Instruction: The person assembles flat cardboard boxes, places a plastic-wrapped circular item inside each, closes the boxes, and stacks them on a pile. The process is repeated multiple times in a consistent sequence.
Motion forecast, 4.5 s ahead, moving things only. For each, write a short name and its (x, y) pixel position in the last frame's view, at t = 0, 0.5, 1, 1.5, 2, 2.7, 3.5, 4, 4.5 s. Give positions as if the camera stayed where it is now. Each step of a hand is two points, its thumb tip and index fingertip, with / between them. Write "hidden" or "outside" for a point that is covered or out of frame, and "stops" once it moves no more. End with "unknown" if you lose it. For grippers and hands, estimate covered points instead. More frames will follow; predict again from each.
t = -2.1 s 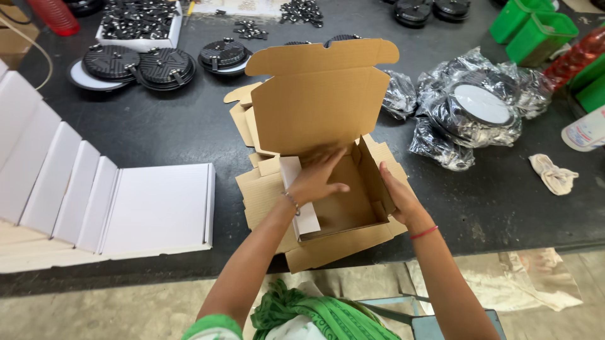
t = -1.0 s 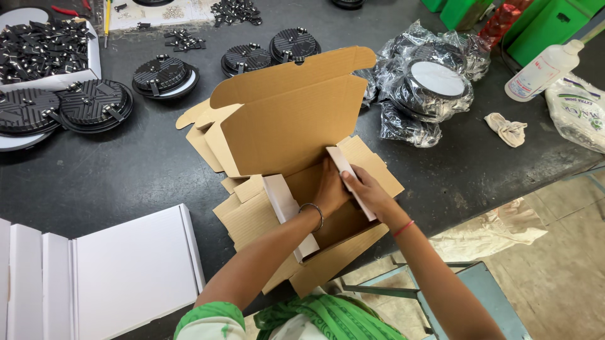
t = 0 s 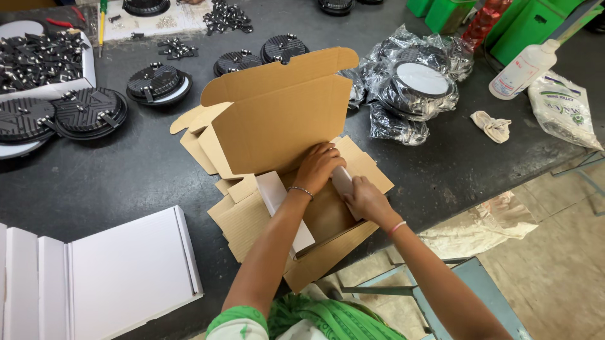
white and brown cardboard box: (307, 194) (306, 195) (309, 193) (311, 196) (306, 200) (313, 193) (328, 192) stops
left hand: (331, 171)/(340, 167) (338, 173)/(343, 173) (335, 177)/(346, 158) (295, 202)/(249, 196) (254, 220)/(238, 207) (291, 207)/(269, 191) (306, 208)/(279, 194) (322, 220)/(276, 195) (319, 257)/(300, 216)
right hand: (344, 193)/(352, 182) (345, 191)/(354, 185) (356, 199)/(355, 186) (308, 220)/(298, 211) (307, 260)/(288, 242) (313, 193)/(307, 185) (242, 139)/(232, 129) (251, 167)/(254, 161) (255, 171)/(254, 161)

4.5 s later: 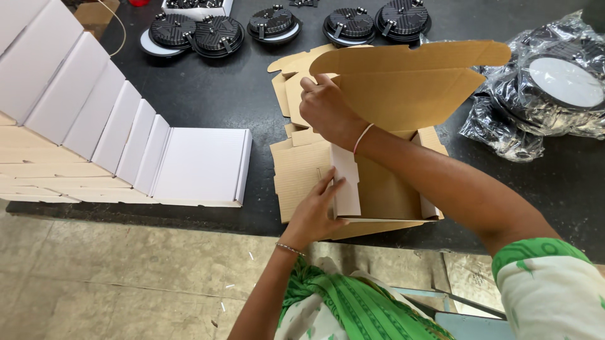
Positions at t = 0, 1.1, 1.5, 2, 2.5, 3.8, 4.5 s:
white and brown cardboard box: (383, 170) (370, 162) (356, 158) (362, 160) (370, 158) (376, 176) (374, 134)
plastic-wrapped round light: (560, 92) (560, 92) (557, 91) (571, 70) (368, 163) hidden hidden
left hand: (346, 224)/(343, 180) (333, 166)/(326, 147) (321, 167)/(312, 136) (323, 165)/(315, 136) (330, 159)/(319, 131) (331, 214)/(333, 173) (328, 131)/(306, 103)
right hand: (319, 122)/(321, 112) (295, 132)/(290, 125) (526, 100)/(577, 68) outside (397, 140)/(395, 132) (432, 220)/(418, 173) (436, 131)/(436, 104)

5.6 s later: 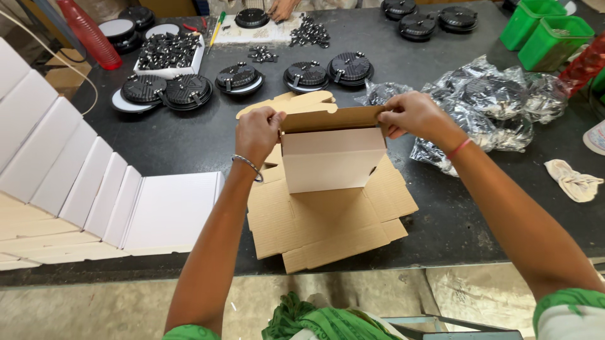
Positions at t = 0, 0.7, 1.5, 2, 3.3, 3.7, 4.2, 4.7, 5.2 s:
white and brown cardboard box: (333, 153) (335, 156) (334, 155) (264, 168) (165, 201) stops
flat cardboard box blank: (326, 203) (326, 203) (326, 203) (326, 203) (326, 203) (317, 188) (320, 207) (334, 196) (336, 197)
stack of flat cardboard blanks: (321, 206) (321, 206) (321, 206) (321, 206) (321, 206) (321, 206) (320, 205) (336, 197) (338, 198)
left hand: (284, 113)/(280, 124) (296, 168)/(281, 127) (307, 158)/(286, 128) (243, 200)/(226, 174) (221, 228)/(158, 233) (271, 239)/(250, 231) (256, 247)/(241, 231) (271, 249)/(253, 236) (273, 239)/(253, 224)
right hand: (381, 115)/(382, 116) (384, 163)/(388, 117) (370, 170)/(381, 162) (298, 278)/(287, 270) (209, 165)/(212, 147) (372, 168)/(390, 155) (391, 217)/(404, 204) (407, 190)/(416, 180) (402, 203)/(413, 192)

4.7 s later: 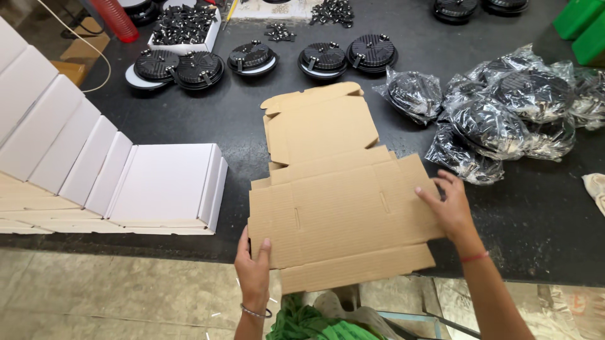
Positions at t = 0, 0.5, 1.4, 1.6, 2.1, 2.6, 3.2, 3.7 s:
flat cardboard box blank: (336, 194) (338, 194) (341, 181) (339, 185) (338, 176) (341, 181) (341, 174) (338, 179)
left hand: (267, 240)/(251, 225) (271, 230)/(253, 213) (270, 207)/(254, 197) (255, 221)/(257, 211) (346, 227)/(324, 191) (305, 163)/(306, 173) (327, 167)/(323, 155) (289, 131)/(305, 141)
right hand: (417, 192)/(430, 182) (410, 205)/(425, 194) (424, 209)/(436, 194) (451, 226)/(440, 206) (351, 217)/(365, 189) (405, 167)/(397, 164) (365, 174)/(370, 159) (398, 139)/(384, 150)

